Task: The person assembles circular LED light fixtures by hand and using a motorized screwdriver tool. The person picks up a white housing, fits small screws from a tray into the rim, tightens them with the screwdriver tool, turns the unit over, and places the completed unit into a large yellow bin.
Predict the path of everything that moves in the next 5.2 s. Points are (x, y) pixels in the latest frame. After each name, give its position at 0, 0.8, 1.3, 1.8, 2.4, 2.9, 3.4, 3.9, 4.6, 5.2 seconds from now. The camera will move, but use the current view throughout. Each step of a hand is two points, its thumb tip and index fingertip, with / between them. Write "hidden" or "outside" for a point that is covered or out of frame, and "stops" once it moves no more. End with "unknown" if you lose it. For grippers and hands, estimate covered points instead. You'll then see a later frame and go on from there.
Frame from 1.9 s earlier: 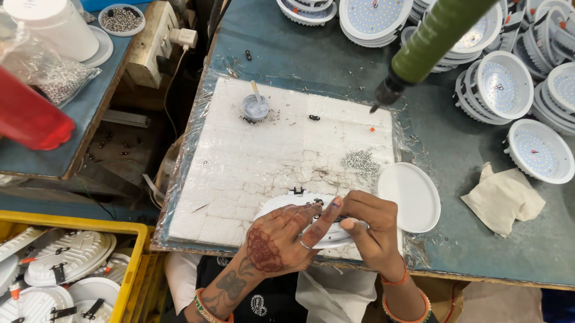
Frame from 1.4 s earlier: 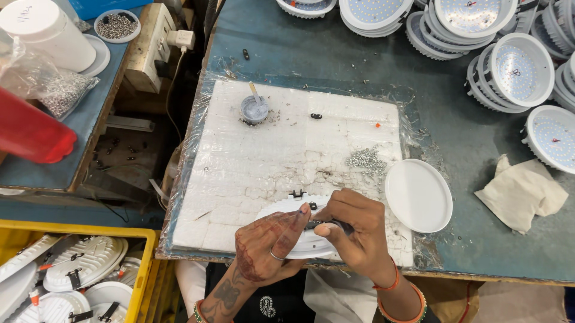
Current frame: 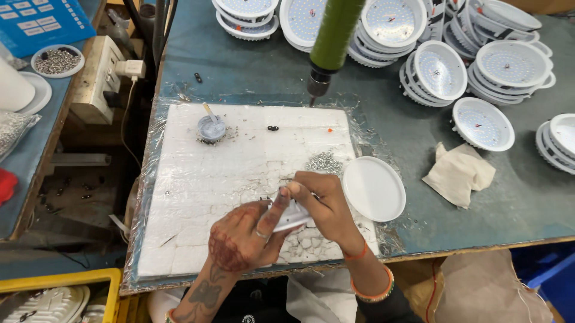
white round LED light housing: (289, 215) (298, 193) (297, 186) (299, 186) (297, 189) (298, 188) (295, 188) stops
green electric screwdriver: (333, 40) (333, 40) (333, 40) (333, 40) (333, 40) (333, 40) (333, 40) (333, 40) outside outside
left hand: (294, 226)/(284, 192) (303, 200)/(292, 165) (304, 186)/(291, 147) (306, 190)/(293, 152) (301, 194)/(290, 159) (302, 194)/(291, 157) (298, 195)/(286, 160) (291, 196)/(282, 163) (291, 195)/(282, 162) (295, 199)/(288, 166)
right hand: (291, 186)/(298, 200) (344, 186)/(343, 184) (345, 184)/(340, 183) (343, 186)/(340, 186) (342, 189)/(336, 188) (344, 185)/(335, 184) (331, 174)/(331, 169) (307, 107)/(306, 83) (277, 96)/(274, 87) (314, 131)/(308, 118)

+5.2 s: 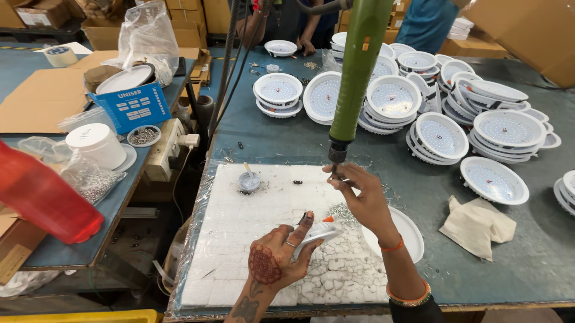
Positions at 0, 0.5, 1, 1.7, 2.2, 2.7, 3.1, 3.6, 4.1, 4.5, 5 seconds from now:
white round LED light housing: (316, 234) (315, 236) (315, 236) (315, 235) (318, 234) (317, 233) (316, 235) (304, 255) (313, 251) (314, 245) (317, 238)
green electric screwdriver: (358, 74) (370, 75) (390, 73) (394, 64) (326, 50) (323, 56) (409, 98) (419, 166) (413, 168) (409, 158) (357, 80)
left hand: (318, 244)/(311, 212) (318, 246)/(313, 213) (317, 247)/(312, 214) (316, 247)/(312, 215) (321, 246)/(317, 215) (319, 240)/(312, 207) (322, 246)/(313, 214) (330, 263)/(332, 234) (332, 262)/(328, 235) (330, 257)/(324, 225) (322, 252)/(312, 222)
right hand: (332, 183)/(327, 172) (347, 178)/(340, 170) (367, 173)/(361, 165) (374, 157)/(369, 149) (338, 62)/(322, 51) (343, 19)/(309, 28) (447, 108)/(375, 100) (452, 174)/(391, 166) (458, 185)/(391, 167) (463, 170)/(392, 156) (339, 161)/(333, 133)

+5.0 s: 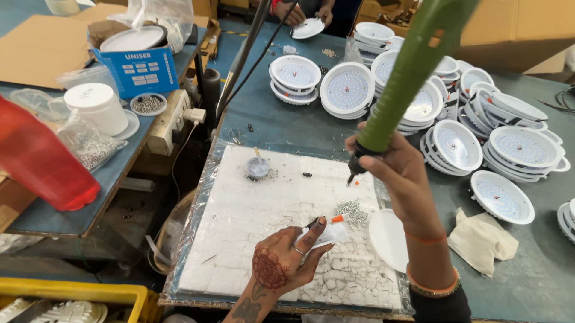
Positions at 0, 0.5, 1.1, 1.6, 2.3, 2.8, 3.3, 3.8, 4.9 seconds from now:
white round LED light housing: (325, 235) (325, 232) (325, 232) (322, 233) (324, 231) (326, 236) (315, 246) (316, 245) (322, 230)
green electric screwdriver: (409, 76) (385, 45) (387, 48) (399, 63) (383, 47) (440, 89) (471, 188) (466, 185) (442, 166)
left hand: (328, 250)/(322, 218) (328, 246)/(322, 216) (328, 246)/(323, 214) (324, 245)/(322, 214) (323, 242)/(319, 211) (328, 251)/(325, 222) (346, 257)/(352, 228) (346, 254)/(352, 225) (334, 244)/(334, 209)
right hand: (365, 160)/(361, 130) (334, 154)/(336, 121) (333, 155)/(335, 126) (347, 169)/(349, 136) (398, 65)/(375, 43) (502, 91)/(419, 87) outside/(450, 188) (543, 214)/(434, 187) (490, 182)/(401, 173)

